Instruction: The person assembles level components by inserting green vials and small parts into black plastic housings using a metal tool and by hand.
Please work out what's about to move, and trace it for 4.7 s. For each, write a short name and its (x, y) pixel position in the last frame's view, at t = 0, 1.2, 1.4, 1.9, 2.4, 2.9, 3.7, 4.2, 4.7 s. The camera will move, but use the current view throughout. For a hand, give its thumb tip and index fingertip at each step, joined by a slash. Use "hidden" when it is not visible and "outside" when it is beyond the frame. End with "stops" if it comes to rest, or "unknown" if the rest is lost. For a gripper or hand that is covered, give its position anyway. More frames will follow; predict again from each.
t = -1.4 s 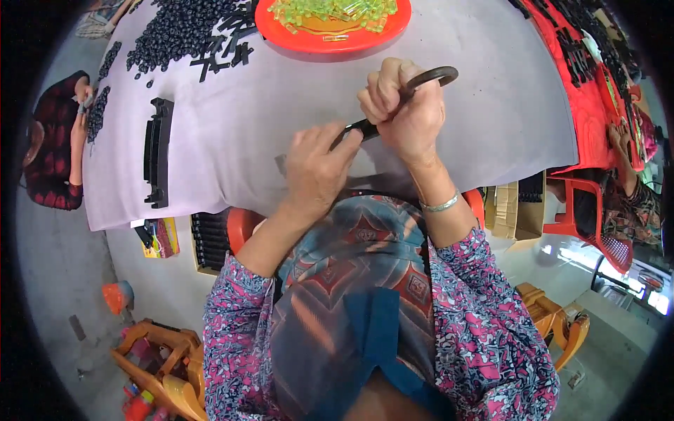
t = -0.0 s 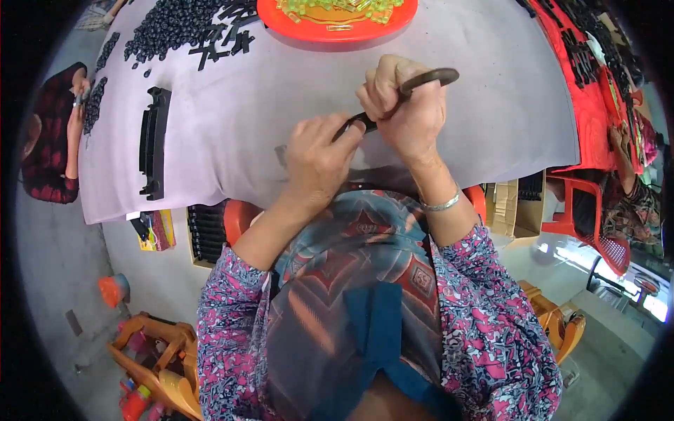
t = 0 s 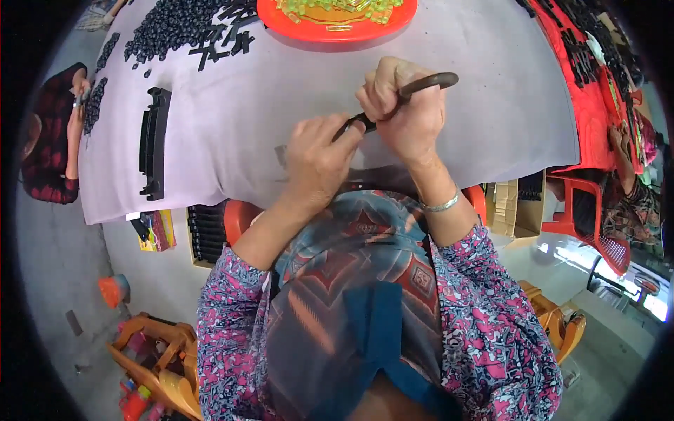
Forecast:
metal rod tool with loop handle: (406, 94) (435, 84) (433, 82) (425, 80) (433, 80) (433, 78) (505, 90) (499, 87) (459, 86)
black plastic level housing: (343, 131) (348, 129) (347, 128) (347, 127) (349, 128) (348, 127) (346, 125) (328, 109) (347, 137)
left hand: (354, 140)/(359, 128) (353, 142)/(358, 124) (350, 142)/(358, 125) (350, 142)/(358, 125) (354, 141)/(359, 125) (351, 139)/(357, 124) (331, 133)/(350, 107) (325, 131)/(323, 98) (339, 155)/(336, 125)
right hand: (406, 66)/(403, 104) (441, 57)/(424, 90) (435, 57)/(421, 88) (439, 45)/(414, 87) (445, 47)/(421, 85) (452, 49)/(425, 82) (540, 58)/(523, 83) (532, 52)/(516, 80) (495, 50)/(467, 79)

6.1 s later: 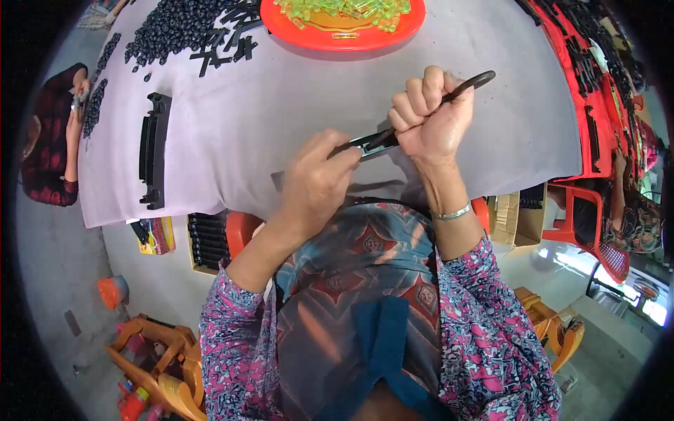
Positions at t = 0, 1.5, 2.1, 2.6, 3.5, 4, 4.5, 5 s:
metal rod tool with loop handle: (437, 103) (429, 87) (424, 88) stops
black plastic level housing: (345, 152) (178, 132) (170, 143) stops
left hand: (348, 165)/(354, 157) (187, 139)/(183, 132) (205, 123)/(195, 105) (255, 63)/(255, 55) (267, 63)/(268, 60) (267, 63)/(267, 61) (262, 67)/(262, 67) (261, 66)/(257, 65)
right hand: (458, 70)/(434, 103) (418, 100)/(403, 76) (402, 110)/(400, 84) (240, 314)/(215, 284) (229, 307)/(232, 289) (258, 302)/(268, 285) (285, 187)/(297, 178) (285, 183)/(296, 175)

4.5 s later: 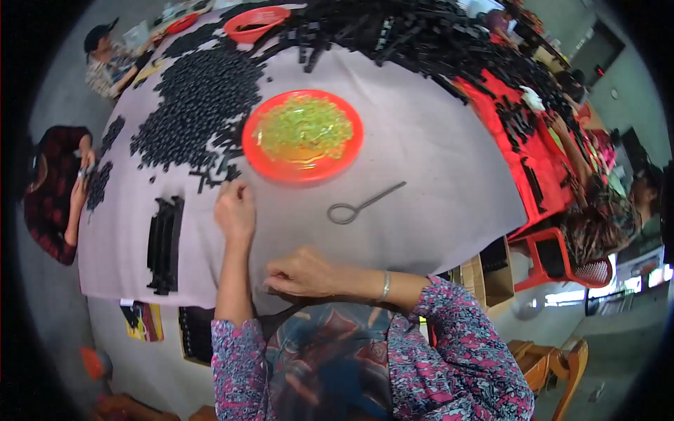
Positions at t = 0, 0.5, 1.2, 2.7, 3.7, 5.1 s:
left hand: (245, 189)/(244, 188) (244, 188)/(241, 186) (250, 186)/(247, 187) (298, 211)/(296, 208) (298, 215)/(297, 211) (301, 203)/(299, 202)
right hand: (268, 287)/(277, 280) (268, 284)/(276, 278) (268, 291)/(276, 283) (454, 102)/(461, 98) (394, 65)/(405, 63) (420, 147)/(432, 151)

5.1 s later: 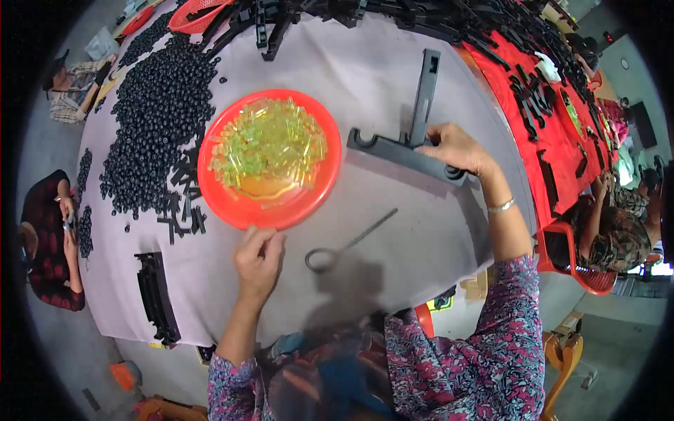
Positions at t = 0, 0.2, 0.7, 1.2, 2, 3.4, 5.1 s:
black plastic level housing: (405, 159) (400, 182) (390, 182) (334, 237) (306, 276) (323, 278) (325, 281)
black plastic level housing: (424, 97) (434, 126) (392, 135) stops
black plastic level housing: (411, 149) (408, 175) (402, 182) (433, 200) stops
small green vial: hidden hidden hidden hidden hidden (270, 183) (296, 284)
left hand: (280, 235)/(277, 235) (281, 230)/(278, 227) (315, 263)/(307, 242) (304, 281)/(261, 244) (290, 291)/(276, 272) (303, 292)/(291, 276) (301, 294)/(294, 275)
right hand: (420, 149)/(435, 150) (411, 179)/(430, 173) (412, 181)/(425, 170) (366, 253)/(371, 233) (344, 274)/(336, 258) (283, 182)/(281, 176) (327, 278)/(322, 273)

